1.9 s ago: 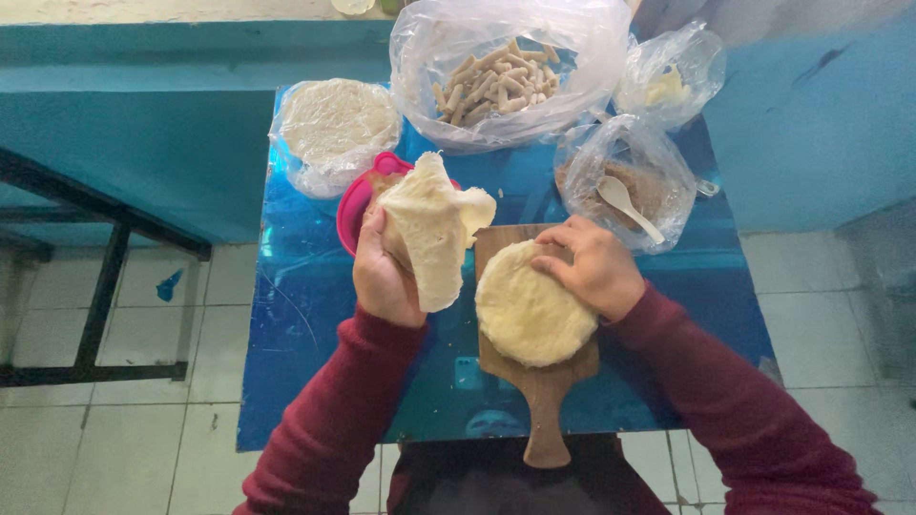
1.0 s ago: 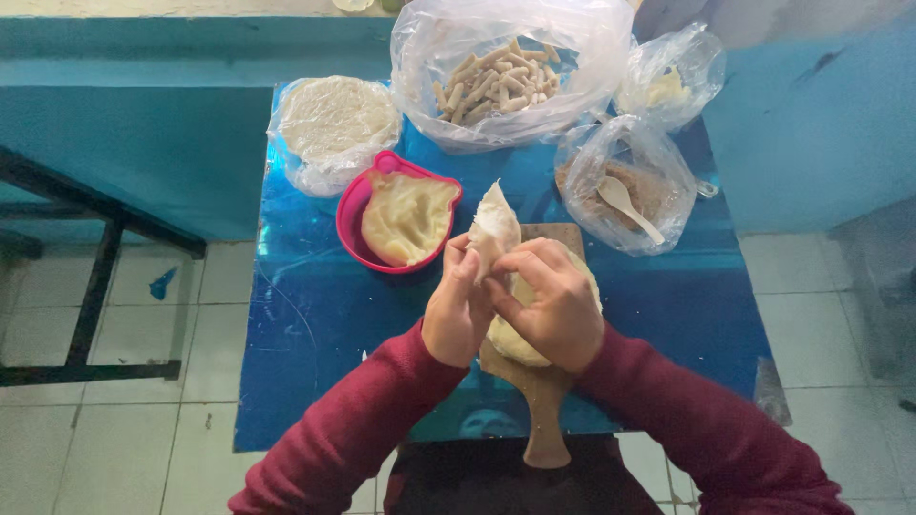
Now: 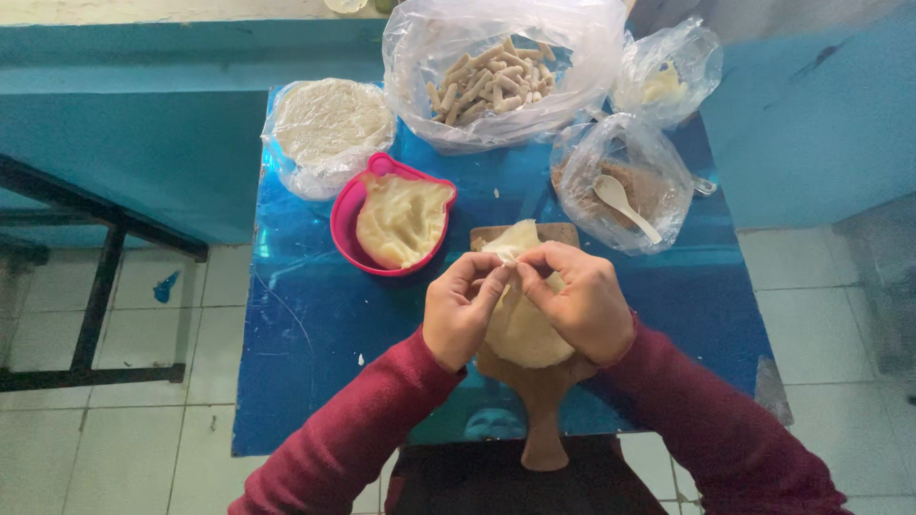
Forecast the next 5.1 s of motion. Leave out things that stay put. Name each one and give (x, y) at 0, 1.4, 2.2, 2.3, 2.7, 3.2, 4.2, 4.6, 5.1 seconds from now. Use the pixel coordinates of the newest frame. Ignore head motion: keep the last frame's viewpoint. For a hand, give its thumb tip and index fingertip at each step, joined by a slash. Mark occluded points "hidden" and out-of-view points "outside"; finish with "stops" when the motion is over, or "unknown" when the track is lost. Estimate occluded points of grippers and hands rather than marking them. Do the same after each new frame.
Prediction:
torn pastry wrapper piece: (511, 246) (499, 253) (493, 287) (486, 287) (393, 319) (312, 347) (473, 346) (503, 323) (421, 258)
thin round pastry wrapper: hidden hidden (523, 281) (531, 280) (566, 261) (522, 296) (534, 278) hidden hidden
left hand: (504, 275)/(504, 264) (498, 270)/(500, 235) (450, 257)/(485, 237) (432, 267)/(468, 246) (331, 310)/(360, 285) (252, 349)/(282, 316) (430, 297)/(484, 292) (492, 317)/(509, 275) (399, 260)/(437, 228)
right hand: (522, 272)/(522, 260) (519, 266)/(509, 263) (548, 235)/(522, 239) (559, 228)/(537, 233) (613, 212)/(588, 215) (542, 240)/(525, 252) (534, 330)/(506, 335) (559, 339)/(544, 315) (684, 226)/(685, 201)

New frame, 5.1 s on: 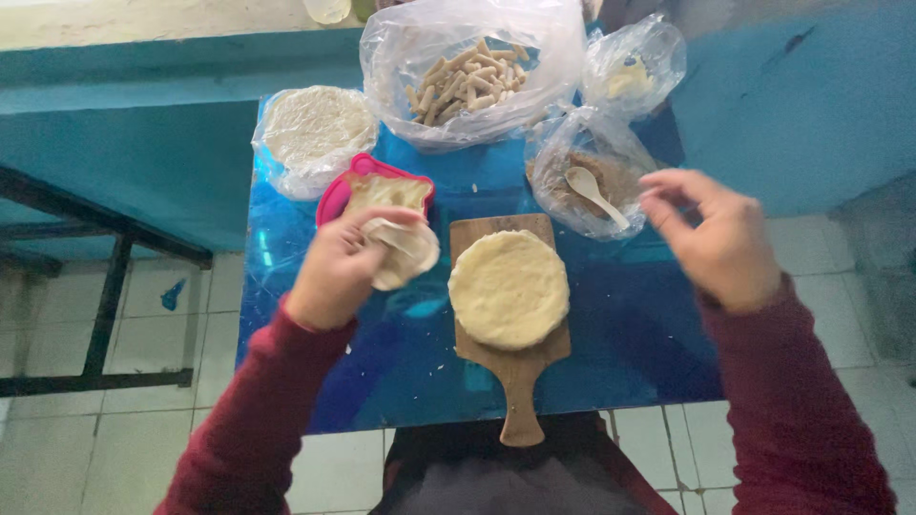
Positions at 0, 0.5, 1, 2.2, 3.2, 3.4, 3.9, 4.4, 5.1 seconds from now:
torn pastry wrapper piece: (402, 249) (522, 193) (571, 189) hidden hidden hidden hidden hidden hidden
wooden cutting board with handle: (511, 335) (511, 335) (511, 335) (511, 335) (518, 332) stops
kitchen knife: (671, 174) (671, 174) hidden hidden (744, 183) (678, 239) (583, 227) (521, 281) (521, 284)
left hand: (381, 252)/(415, 221) (520, 194)/(535, 167) (509, 254)/(517, 244) (519, 267)/(525, 247) (532, 422)/(554, 323) (527, 475)/(566, 376) (552, 390)/(534, 295) (470, 284)/(484, 217) (472, 298)/(523, 248)
right hand: (650, 210)/(651, 186) (539, 224)/(545, 168) (598, 166)/(584, 154) (611, 55)/(603, 47) (719, 199)/(742, 192) (659, 276)/(658, 278) (587, 270)/(590, 267) (546, 317)/(552, 288) (541, 327)/(540, 285)

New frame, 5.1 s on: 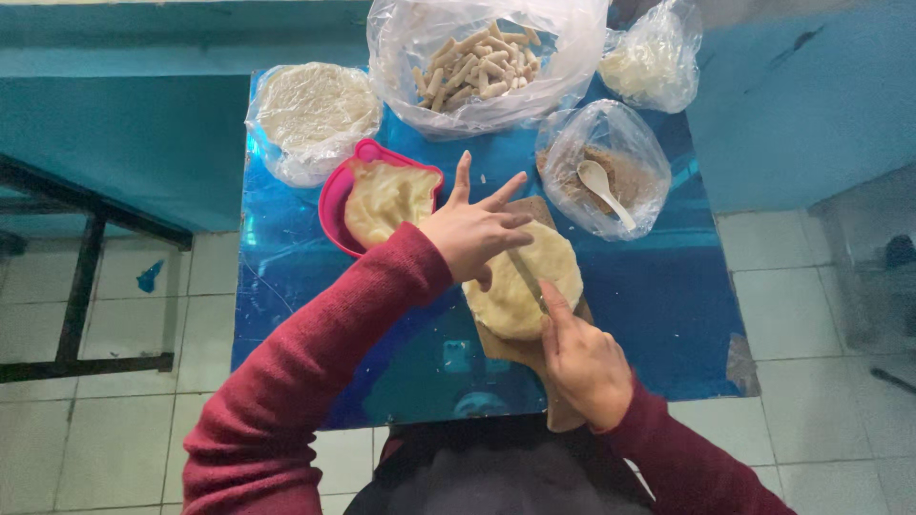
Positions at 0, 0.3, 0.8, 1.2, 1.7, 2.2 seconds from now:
left hand: (474, 290)/(527, 240) (473, 287)/(531, 251) (473, 288)/(533, 253) (475, 279)/(525, 252) (520, 248)/(522, 248) (516, 248)/(525, 247)
right hand: (546, 321)/(546, 279) (542, 326)/(543, 283) (540, 306)/(535, 274) (539, 305)/(535, 270) (549, 328)/(547, 287) (550, 344)/(550, 303)

